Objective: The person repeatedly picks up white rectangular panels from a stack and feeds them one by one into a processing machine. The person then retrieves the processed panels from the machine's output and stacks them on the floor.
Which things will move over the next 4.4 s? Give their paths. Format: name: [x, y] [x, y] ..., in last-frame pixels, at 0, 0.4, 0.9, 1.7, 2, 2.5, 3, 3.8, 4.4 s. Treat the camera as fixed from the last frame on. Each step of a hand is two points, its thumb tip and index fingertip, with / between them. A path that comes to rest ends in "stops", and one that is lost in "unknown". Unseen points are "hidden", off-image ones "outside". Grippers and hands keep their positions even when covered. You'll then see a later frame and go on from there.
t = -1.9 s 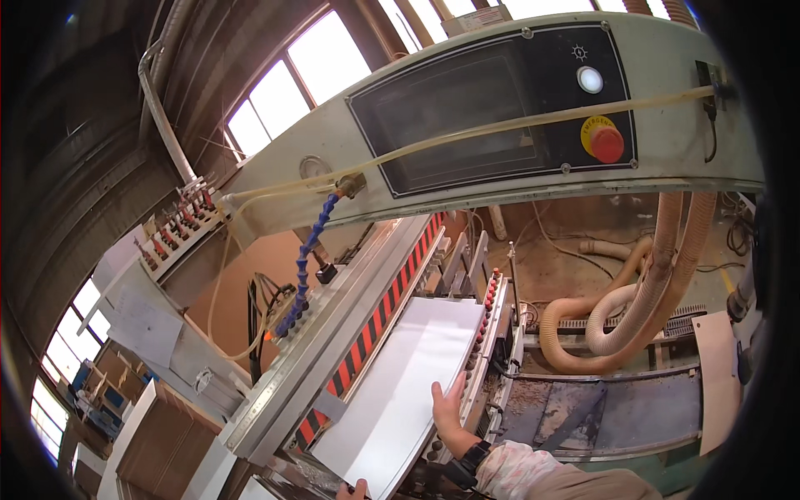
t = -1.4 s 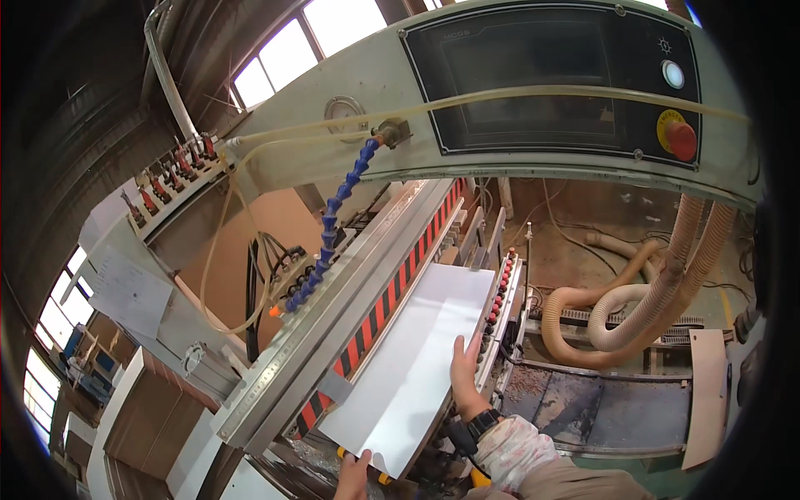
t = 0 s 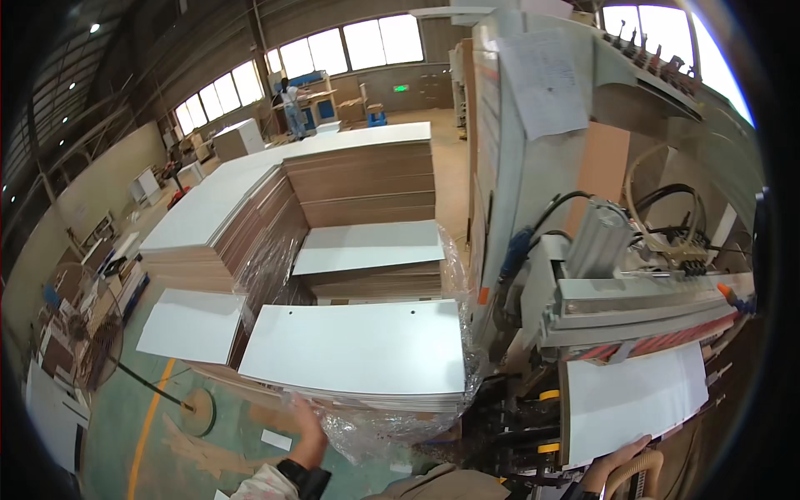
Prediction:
white rectangular panel: [638, 400] [641, 409] [637, 399] [643, 388] [645, 391] [644, 380] [649, 382] [676, 372] [680, 360]
left hand: [304, 392]/[305, 392] [292, 371]/[273, 372] [376, 332]/[362, 317] [513, 458]/[515, 452] [616, 431]/[622, 413] [624, 425]/[638, 408] [634, 425]/[659, 407] [663, 405]/[676, 410] [664, 399]/[670, 394]
right hand: [647, 437]/[642, 421] [643, 448]/[644, 437] [632, 439]/[639, 438] [632, 499]/[628, 493] outside outside [592, 481]/[586, 475] [642, 424]/[645, 422] [648, 429]/[650, 418]

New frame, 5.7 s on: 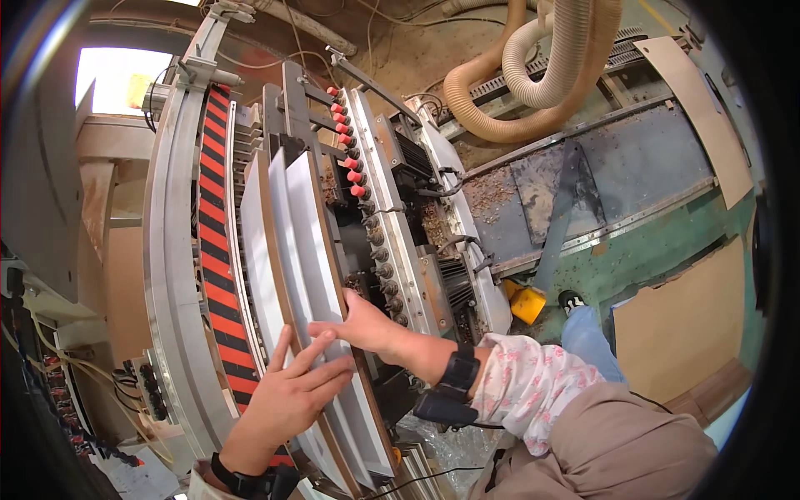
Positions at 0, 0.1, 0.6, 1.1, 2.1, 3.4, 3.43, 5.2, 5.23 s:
white rectangular panel: [275, 319] [275, 319] [257, 335] [308, 317] hidden [317, 330] [323, 326] hidden hidden
white panel with drilled holes: [328, 312] [325, 307] [309, 321] [514, 242] [360, 432] [366, 491] stops
left hand: [317, 392]/[337, 381] [314, 394]/[325, 389] [294, 407]/[290, 387] [372, 366]/[377, 351] outside [386, 465]/[387, 447] [377, 447]/[376, 431] outside outside
right hand: [313, 325]/[327, 300] [305, 320]/[330, 298] [322, 320]/[326, 308] [588, 276]/[574, 242] outside/[345, 475] [357, 343]/[375, 301] [356, 347]/[377, 303] outside outside

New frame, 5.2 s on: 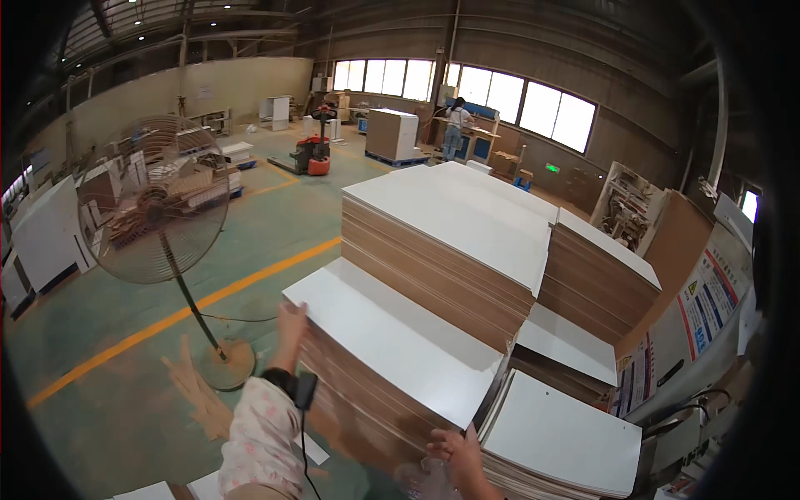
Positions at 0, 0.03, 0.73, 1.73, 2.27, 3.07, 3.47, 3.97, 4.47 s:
white rectangular panel: [390, 337] [390, 336] [403, 338] [436, 391] [459, 410] [513, 433] outside hidden hidden
left hand: [304, 306]/[296, 311] [292, 300]/[285, 304] [286, 298]/[281, 299] unknown
right hand: [448, 434]/[455, 421] [446, 434]/[453, 421] [453, 445]/[468, 435] [441, 410]/[421, 409] [413, 447]/[382, 436] [460, 497]/[449, 484] unknown

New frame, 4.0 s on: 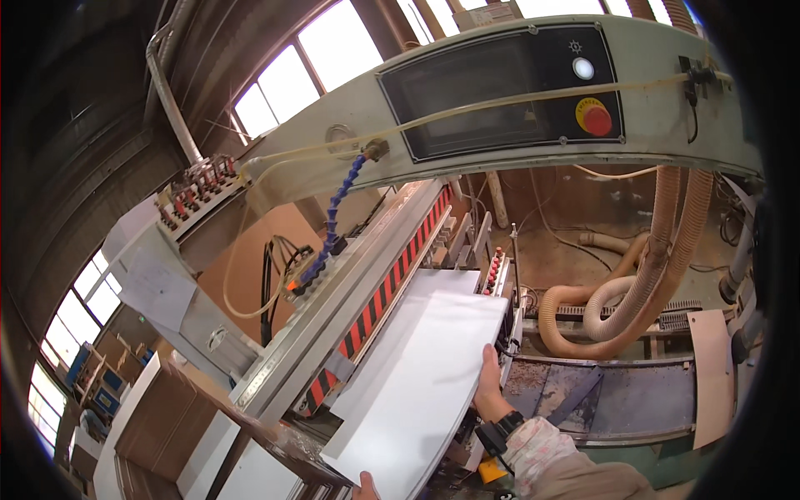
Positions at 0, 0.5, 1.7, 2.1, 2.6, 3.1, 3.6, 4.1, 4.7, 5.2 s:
white rectangular panel: [422, 394] [405, 358] [413, 359] [419, 354] [419, 358] [414, 352] [406, 348] [410, 344] [417, 331] [415, 333]
left hand: [367, 473]/[371, 474] [357, 441]/[364, 440] [383, 438]/[368, 428] [313, 491]/[307, 474] [313, 487]/[309, 474] [309, 487]/[306, 471] [308, 490]/[304, 475] [339, 471]/[329, 460] [436, 356]/[428, 348] [435, 351]/[433, 333]
right hand: [486, 347]/[477, 341] [449, 317]/[469, 311] [468, 329]/[473, 321] [447, 362]/[458, 348] [441, 363]/[461, 348] [432, 365]/[452, 351] [417, 370]/[438, 356] [504, 368]/[498, 369] [532, 405]/[525, 406] [520, 408]/[513, 410]

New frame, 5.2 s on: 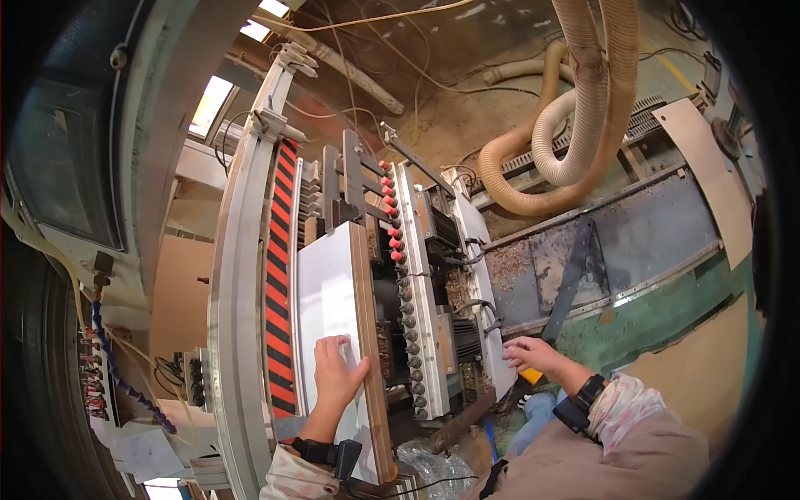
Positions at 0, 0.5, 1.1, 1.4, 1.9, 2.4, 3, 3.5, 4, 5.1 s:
white rectangular panel: [335, 344] [295, 324] [321, 320] [311, 319] [309, 321] [320, 327] [305, 328] [296, 327] [315, 331] [305, 328]
left hand: [364, 360]/[346, 344] [309, 367]/[292, 341] [355, 370]/[367, 356] [336, 372]/[350, 360] [333, 374]/[348, 366] [347, 374]/[364, 367] [325, 371]/[335, 367] [306, 372]/[313, 369] [332, 373]/[335, 369] [319, 370]/[324, 365]
right hand: [509, 349]/[505, 347] [423, 382]/[423, 353] [368, 410]/[362, 387] [379, 389]/[378, 353] [376, 390]/[383, 368] [359, 389]/[376, 357] [361, 376]/[366, 356] [347, 366]/[363, 353] [360, 365]/[367, 352] [352, 355]/[359, 345]

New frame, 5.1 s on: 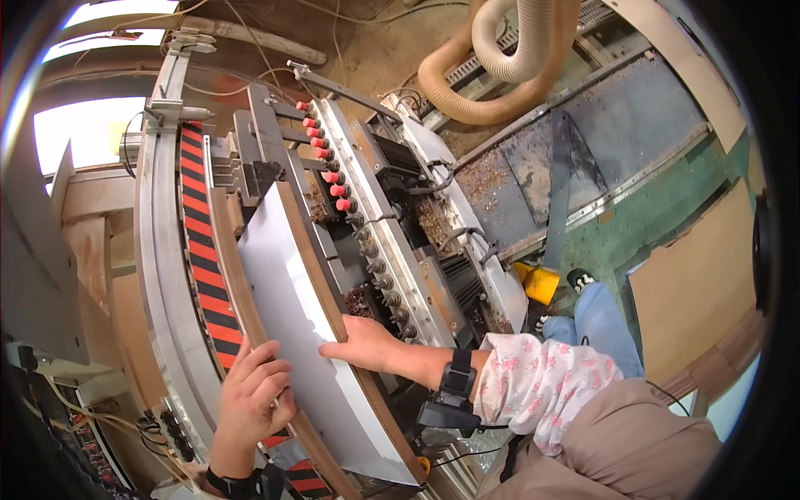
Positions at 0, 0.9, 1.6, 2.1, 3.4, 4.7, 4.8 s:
white rectangular panel: [252, 340] [333, 327] [329, 302] [326, 283] stops
white panel with drilled holes: [312, 337] [533, 190] outside outside outside outside outside
left hand: [285, 390]/[287, 383] [389, 412]/[378, 381] outside outside outside outside outside
right hand: [324, 352]/[332, 332] [647, 185]/[611, 145] [425, 472]/[407, 455] outside outside outside/[326, 483] outside/[331, 480]

